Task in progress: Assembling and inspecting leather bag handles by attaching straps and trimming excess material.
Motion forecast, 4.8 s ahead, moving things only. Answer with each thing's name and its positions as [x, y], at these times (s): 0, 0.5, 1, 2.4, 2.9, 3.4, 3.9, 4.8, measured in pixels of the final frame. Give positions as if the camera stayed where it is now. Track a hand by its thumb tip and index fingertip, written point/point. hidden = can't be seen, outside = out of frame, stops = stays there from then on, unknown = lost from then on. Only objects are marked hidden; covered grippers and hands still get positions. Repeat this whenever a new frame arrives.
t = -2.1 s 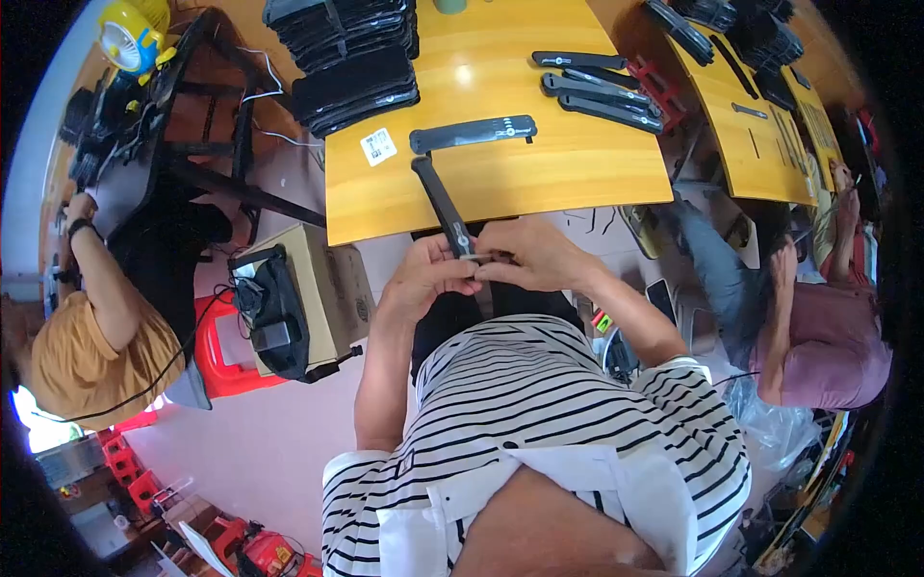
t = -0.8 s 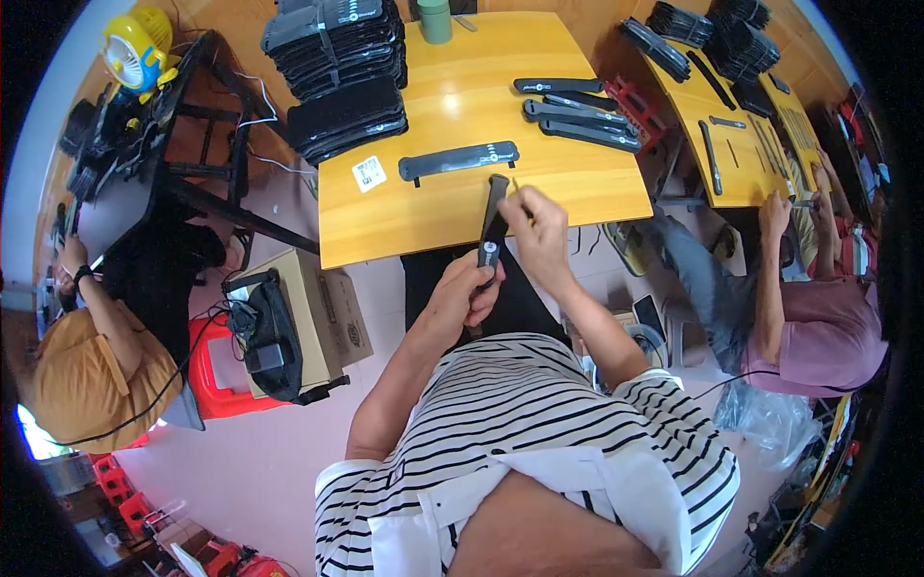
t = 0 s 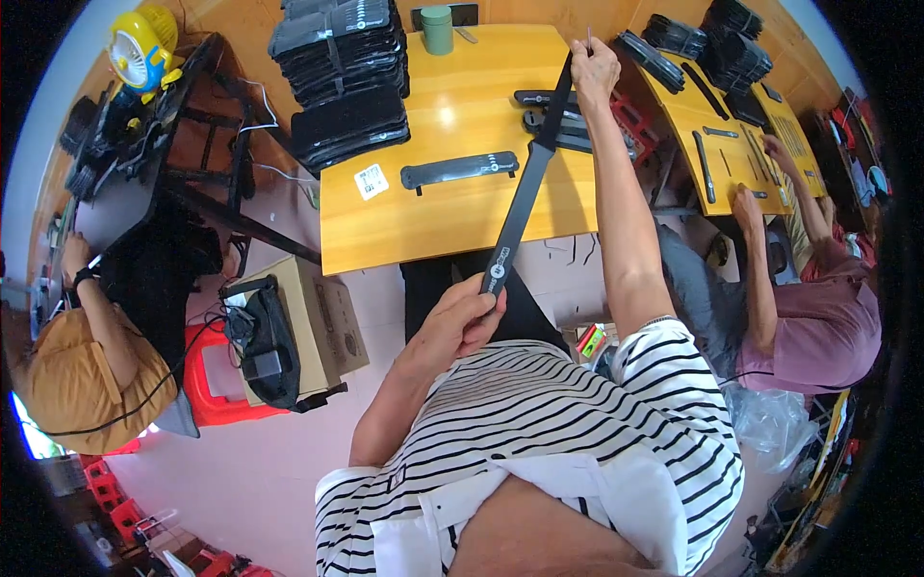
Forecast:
stack of black straps: [520, 213] [362, 235] [359, 214] stops
yellow-handled awl: [589, 46] hidden hidden [546, 192] [540, 168] stops
black strap with white logo: [557, 101] [641, 68] [540, 206] [467, 199] [467, 181] stops
left hand: [492, 299]/[499, 306] [371, 266]/[387, 267] [392, 268]/[418, 279] [407, 200]/[414, 200] [412, 183]/[410, 186] stops
right hand: [575, 42]/[580, 50] [677, 30]/[673, 33] [597, 178]/[597, 177] [524, 189]/[528, 194] [520, 174]/[524, 176] stops

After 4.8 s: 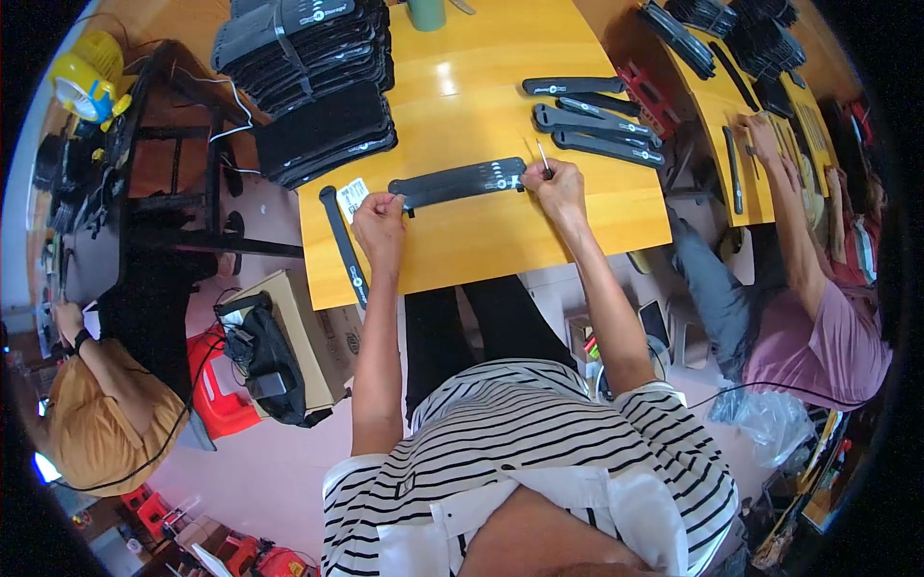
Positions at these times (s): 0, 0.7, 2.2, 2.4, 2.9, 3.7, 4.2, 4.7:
stack of black straps: [344, 245] [344, 245] [344, 245] [345, 244] [360, 272] [365, 262] [333, 286] [317, 296]
yellow-handled awl: [547, 169] [544, 165] [560, 171] [581, 200] [484, 283] [492, 304] [455, 291] [445, 304]
left hand: [400, 194]/[396, 200] [398, 196]/[393, 202] [372, 198]/[362, 203] [347, 231]/[326, 241] [373, 270]/[376, 270] [434, 281]/[435, 268] [385, 270]/[396, 254] [383, 280]/[382, 261]
right hand: [524, 178]/[529, 177] [523, 176]/[529, 176] [533, 173]/[539, 176] [556, 198]/[560, 203] [458, 291]/[459, 279] [460, 290]/[456, 288] [463, 297]/[440, 280] [449, 299]/[418, 271]

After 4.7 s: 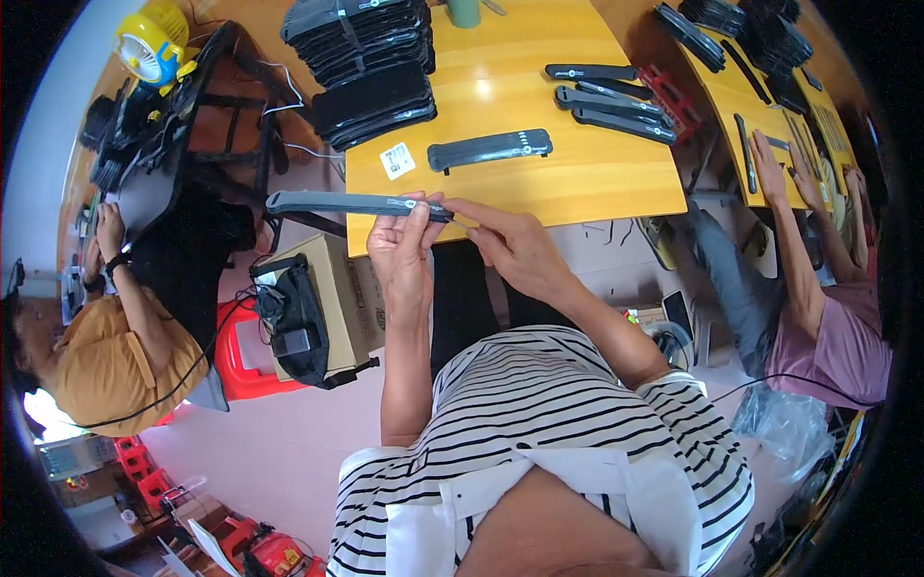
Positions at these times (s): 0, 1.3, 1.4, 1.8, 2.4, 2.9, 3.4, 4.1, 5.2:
stack of black straps: [361, 203] [357, 222] [357, 241] [386, 206] [424, 221] [434, 224] [441, 218] [518, 210] [496, 289]
yellow-handled awl: [474, 231] [479, 234] [486, 248] [488, 239] [485, 251] [489, 249] [490, 250] [525, 269] [721, 114]
black strap with white logo: hidden hidden hidden hidden hidden hidden [454, 233] [517, 206] [689, 73]
left hand: [420, 207]/[420, 193] [435, 220]/[430, 205] [440, 228]/[435, 212] [431, 220]/[445, 215] [465, 243]/[469, 252] [471, 249]/[473, 263] [470, 251]/[469, 273] [508, 275]/[512, 299] [448, 356]/[438, 377]
right hand: [477, 228]/[451, 199] [473, 233]/[455, 208] [476, 237]/[456, 213] [488, 244]/[465, 215] [494, 252]/[465, 235] [486, 252]/[463, 237] [494, 251]/[469, 240] [514, 276]/[528, 269] [743, 79]/[745, 101]

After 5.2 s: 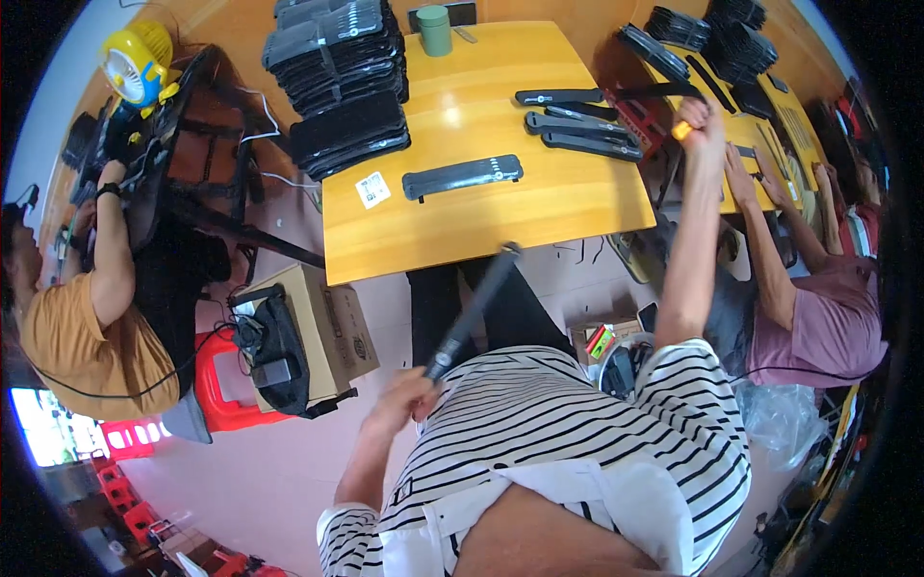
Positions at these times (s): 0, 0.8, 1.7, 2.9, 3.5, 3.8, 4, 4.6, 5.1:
stack of black straps: [474, 310] [358, 226] stops
yellow-handled awl: [684, 127] hidden [562, 250] [558, 224] [557, 204] [546, 179] [541, 176] stops
black strap with white logo: [653, 91] [571, 182] [513, 270] [472, 222] [471, 203] [467, 182] stops
left hand: [430, 378]/[421, 400] [373, 286]/[388, 295] [497, 288]/[498, 293] [417, 242]/[421, 241] [410, 229]/[410, 221] [409, 201]/[407, 197] stops
right hand: [705, 91]/[708, 112] [643, 173]/[643, 174] [539, 266]/[537, 262] [534, 223]/[530, 224] [531, 202]/[535, 206] [521, 179]/[526, 183] stops

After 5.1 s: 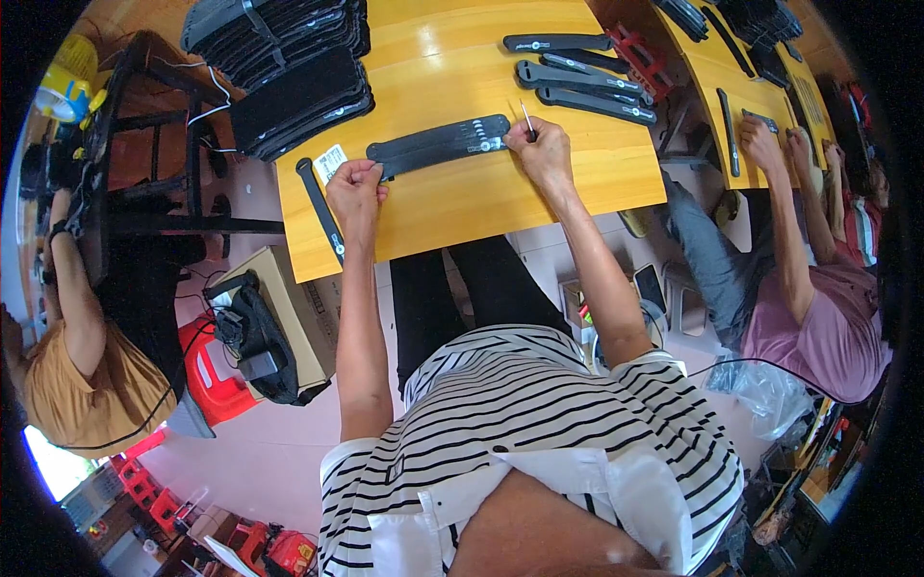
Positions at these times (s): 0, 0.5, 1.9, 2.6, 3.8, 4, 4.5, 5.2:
stack of black straps: [321, 211] [321, 211] [321, 211] [321, 211] [321, 211] [321, 211] [327, 211] [349, 234]
yellow-handled awl: [530, 131] [530, 131] [526, 122] hidden hidden [452, 95] [556, 147] [519, 207]
left hand: [379, 165]/[375, 165] [378, 165]/[375, 167] [375, 161]/[368, 165] [465, 182]/[429, 137] [437, 180]/[392, 142] [436, 180]/[392, 142] [353, 228]/[319, 221] [389, 237]/[383, 231]
right hand: [507, 138]/[514, 137] [507, 138]/[513, 138] [509, 130]/[515, 132] [483, 157]/[490, 132] [455, 103]/[457, 100] [468, 103]/[470, 100] [565, 161]/[566, 152] [441, 261]/[436, 251]

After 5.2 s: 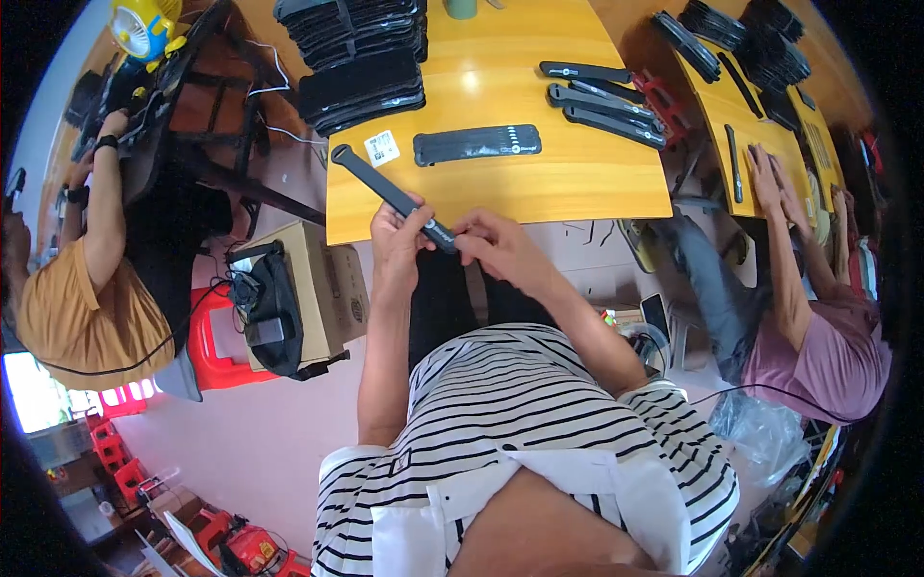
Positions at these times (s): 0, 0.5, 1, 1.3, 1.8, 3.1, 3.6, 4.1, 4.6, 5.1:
stack of black straps: [393, 195] [362, 189] [327, 196] [320, 203] [318, 221] [346, 262] [404, 283] [378, 274] [357, 222] [388, 203]
yellow-handled awl: [542, 197] [499, 241] [439, 229] [441, 229] [442, 225] hidden [451, 222] [460, 218] [466, 229] hidden
left hand: [426, 205]/[421, 200] [405, 199]/[417, 191] [385, 204]/[386, 188] [392, 205]/[387, 186] [395, 206]/[389, 189] [415, 207]/[405, 193] [436, 210]/[432, 202] [433, 210]/[431, 204] [428, 221]/[429, 215] [434, 217]/[442, 224]
right hand: [469, 234]/[465, 227] [485, 207]/[462, 212] [442, 230]/[428, 197] [449, 229]/[428, 197] [447, 229]/[425, 194] [453, 231]/[438, 190] [458, 222]/[447, 192] [458, 217]/[443, 199] [476, 221]/[458, 204] [491, 246]/[455, 237]

